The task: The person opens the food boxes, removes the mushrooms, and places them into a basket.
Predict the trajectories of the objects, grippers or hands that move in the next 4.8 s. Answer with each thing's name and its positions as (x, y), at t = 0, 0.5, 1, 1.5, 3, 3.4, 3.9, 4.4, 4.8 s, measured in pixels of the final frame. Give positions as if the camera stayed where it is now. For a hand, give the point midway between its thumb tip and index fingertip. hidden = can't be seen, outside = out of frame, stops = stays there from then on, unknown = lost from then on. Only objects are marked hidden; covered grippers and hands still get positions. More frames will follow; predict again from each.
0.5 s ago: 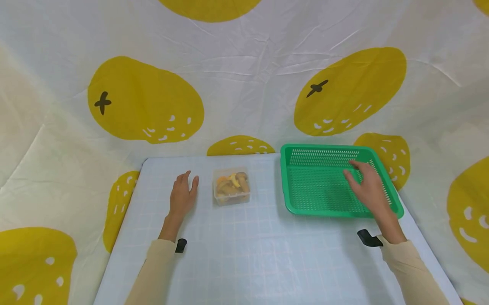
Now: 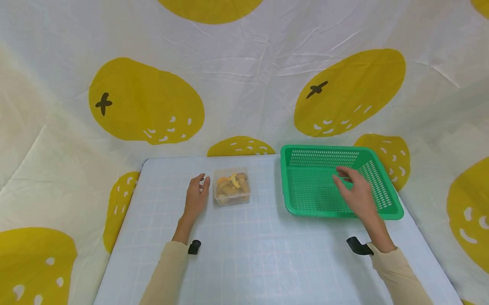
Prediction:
left hand: (205, 177) (213, 177) (215, 179) (216, 181) (215, 181) (220, 186) (222, 190) stops
right hand: (338, 174) (323, 180) (305, 184) (283, 190) (237, 205) (237, 201) (236, 200) (238, 200) (237, 196)

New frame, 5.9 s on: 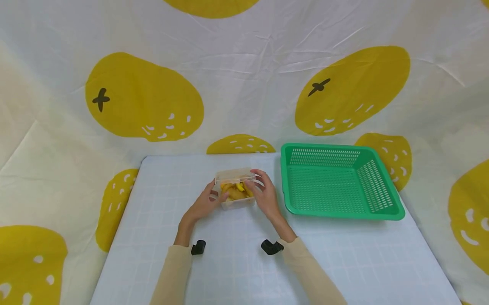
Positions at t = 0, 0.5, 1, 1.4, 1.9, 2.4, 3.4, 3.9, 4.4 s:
right hand: (248, 177) (247, 172) (245, 164) (247, 158) (248, 161) (249, 165) (230, 192) (228, 193) (238, 188)

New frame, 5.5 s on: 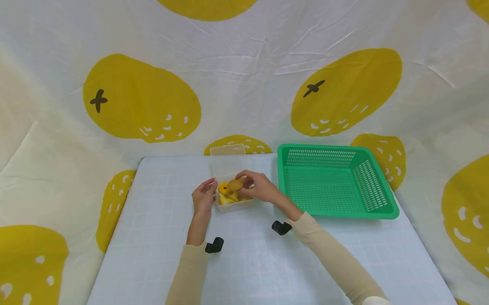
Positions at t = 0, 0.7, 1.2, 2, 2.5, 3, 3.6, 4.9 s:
large brown mushroom: (238, 186) (264, 174) (287, 169) (297, 172) (294, 180) stops
right hand: (236, 187) (263, 170) (289, 163) (299, 169) (298, 176) (300, 173) (284, 165) (239, 183)

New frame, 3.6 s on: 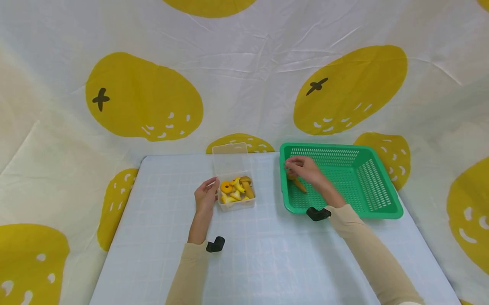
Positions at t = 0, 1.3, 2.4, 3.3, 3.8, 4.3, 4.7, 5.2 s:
yellow mushroom with curved stem: (238, 185) (238, 185) (234, 182) (242, 179) (262, 170) (285, 166) (301, 167) (309, 172)
right hand: (287, 164) (241, 182) (230, 185) (244, 182) (264, 174) (286, 171) (302, 173) (311, 176)

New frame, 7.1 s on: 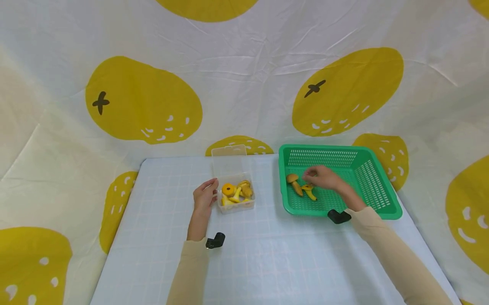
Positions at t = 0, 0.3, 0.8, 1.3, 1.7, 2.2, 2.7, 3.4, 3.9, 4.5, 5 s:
orange-yellow mushroom with dark cap center: (228, 190) (228, 190) (228, 190) (228, 190) (228, 190) (228, 190) (227, 188) (226, 189) (225, 189) (235, 185) (256, 175)
right hand: (305, 179) (295, 174) (279, 172) (259, 174) (244, 183) (233, 194) (228, 194) (226, 192) (227, 188) (237, 183) (258, 174)

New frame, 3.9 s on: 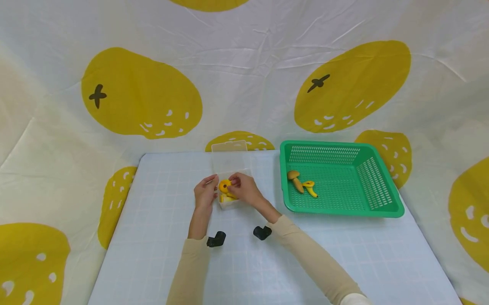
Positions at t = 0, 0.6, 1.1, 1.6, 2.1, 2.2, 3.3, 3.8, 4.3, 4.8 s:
orange-yellow mushroom with dark cap center: (225, 186) (236, 182) (256, 173) (278, 166) (300, 160) (303, 160) (306, 171) (311, 175) stops
right hand: (227, 185) (237, 180) (259, 171) (282, 163) (305, 159) (308, 158) (308, 169) (307, 167) (291, 160) (269, 163)

